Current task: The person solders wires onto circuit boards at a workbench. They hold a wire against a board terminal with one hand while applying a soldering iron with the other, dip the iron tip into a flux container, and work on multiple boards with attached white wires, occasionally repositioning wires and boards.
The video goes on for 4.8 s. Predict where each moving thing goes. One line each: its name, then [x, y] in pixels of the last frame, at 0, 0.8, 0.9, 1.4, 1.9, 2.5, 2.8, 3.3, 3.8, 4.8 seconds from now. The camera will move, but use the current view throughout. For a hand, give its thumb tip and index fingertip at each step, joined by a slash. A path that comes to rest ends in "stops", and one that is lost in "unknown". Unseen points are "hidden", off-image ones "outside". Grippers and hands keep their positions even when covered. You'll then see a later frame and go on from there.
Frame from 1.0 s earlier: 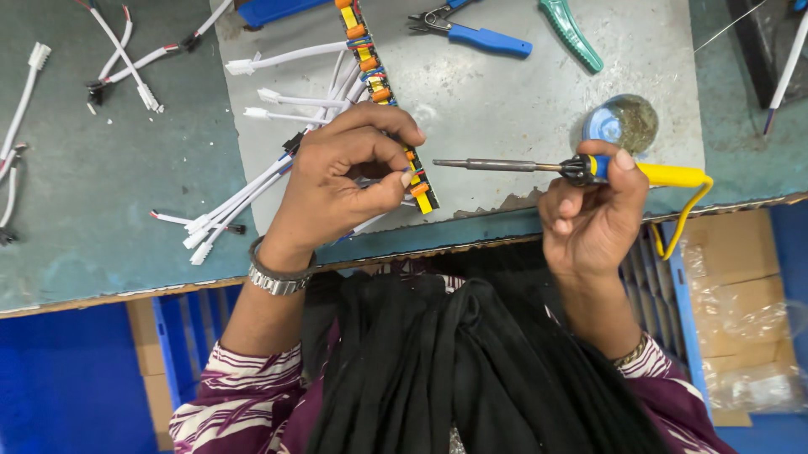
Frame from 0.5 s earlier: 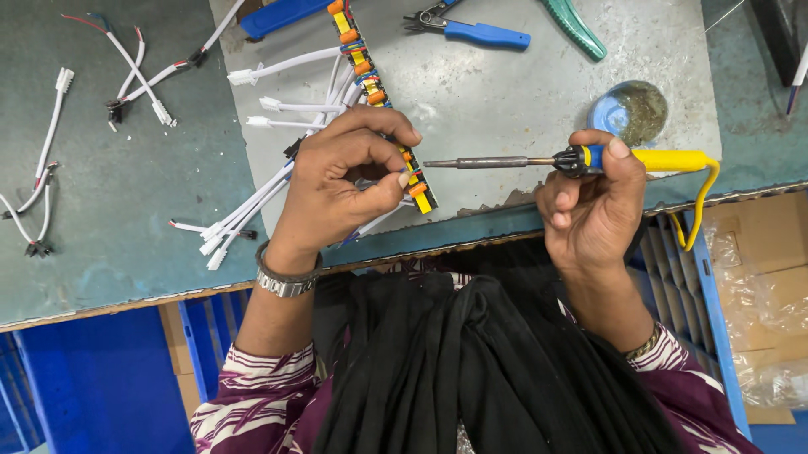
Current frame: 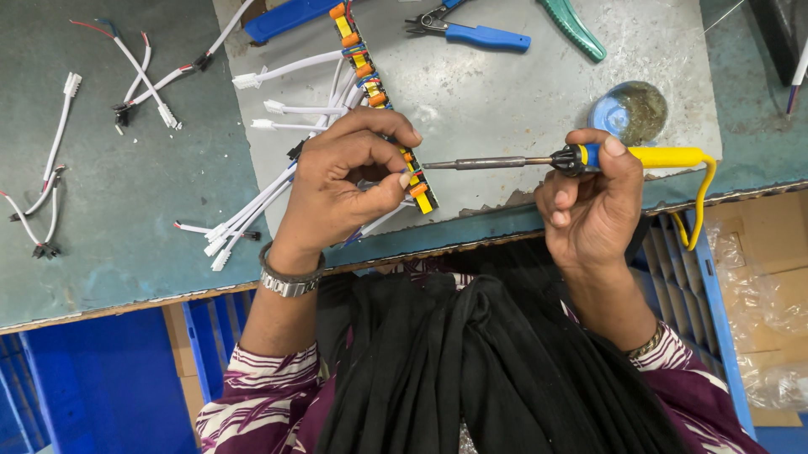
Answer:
yellow and blue soldering iron: [577, 159] [578, 156] [579, 155] [584, 152] [600, 139] [618, 124] [624, 120] [627, 117] [627, 119] [621, 122]
circuit board strip with white wires: [380, 105] [382, 106] [383, 106] [387, 103] [402, 90] [412, 76] stops
left hand: [404, 181]/[401, 175] [405, 181]/[402, 173] [405, 180]/[402, 173] [412, 175]/[408, 170] [423, 163]/[420, 159] [438, 151]/[430, 149] [441, 145]/[435, 142] [443, 143]/[439, 138] [443, 145]/[438, 140] [440, 149]/[435, 144]
right hand: [619, 145]/[573, 147] [617, 142]/[574, 146] [618, 141]/[574, 146] [623, 138]/[581, 141] [643, 126]/[598, 129] [663, 111]/[615, 111] [670, 105]/[624, 107] [674, 102]/[626, 105] [673, 102]/[627, 106] [667, 109]/[622, 109]

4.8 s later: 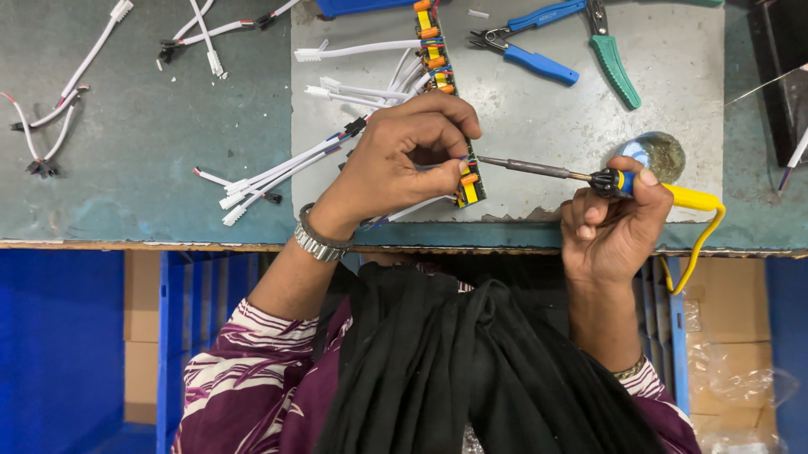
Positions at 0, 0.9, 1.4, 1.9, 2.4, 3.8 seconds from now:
yellow and blue soldering iron: [612, 182] [591, 185] [588, 183] [589, 193] [599, 213] [603, 250]
right hand: [653, 179]/[615, 171] [629, 180]/[589, 175] [625, 177]/[587, 174] [624, 192]/[591, 187] [628, 217]/[596, 202] [620, 257]/[598, 230]

